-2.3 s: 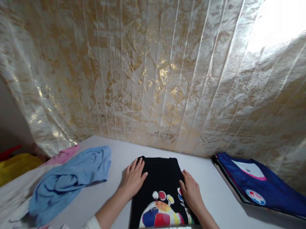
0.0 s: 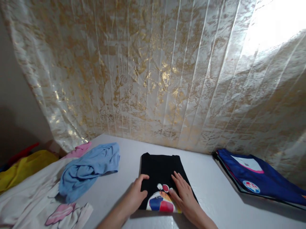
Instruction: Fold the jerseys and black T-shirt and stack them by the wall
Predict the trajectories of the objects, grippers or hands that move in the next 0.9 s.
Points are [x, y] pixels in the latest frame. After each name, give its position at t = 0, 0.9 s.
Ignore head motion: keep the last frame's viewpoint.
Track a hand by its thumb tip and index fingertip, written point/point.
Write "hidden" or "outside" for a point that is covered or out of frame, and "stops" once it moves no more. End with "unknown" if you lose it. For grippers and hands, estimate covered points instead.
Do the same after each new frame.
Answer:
black T-shirt with colorful print: [162, 181] [229, 175]
right hand: [172, 189]/[172, 176] [244, 165]/[234, 155]

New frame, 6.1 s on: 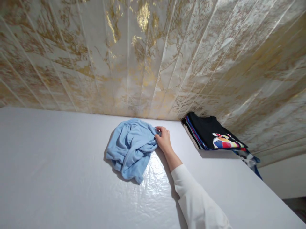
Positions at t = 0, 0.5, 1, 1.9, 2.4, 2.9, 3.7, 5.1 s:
light blue T-shirt: [132, 148] [131, 149] [132, 150] [133, 146] [106, 135] [135, 152] [131, 174] [117, 171]
right hand: [158, 136]/[156, 129] [153, 132]/[153, 131] [156, 131]/[153, 130] [173, 121]/[172, 117] [228, 107]/[225, 101] unknown

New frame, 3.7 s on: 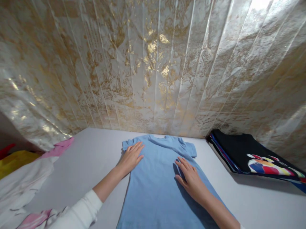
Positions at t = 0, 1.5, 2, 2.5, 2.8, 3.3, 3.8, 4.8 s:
light blue T-shirt: [160, 184] [161, 160] [146, 160] [166, 117] [159, 163] [156, 180] [159, 183] [164, 186]
right hand: [176, 176]/[173, 164] [185, 119]/[172, 125] [252, 114]/[239, 107] [228, 91]/[229, 94] [205, 171]/[209, 173] [177, 202]/[172, 191] [184, 200]/[183, 178] [174, 168]/[172, 157]

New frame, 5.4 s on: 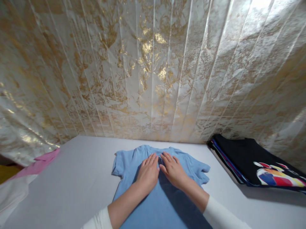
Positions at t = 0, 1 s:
light blue T-shirt: [160, 197] [162, 190]
left hand: [157, 168]/[158, 157] [153, 163]/[151, 152]
right hand: [161, 165]/[161, 156] [168, 159]/[170, 150]

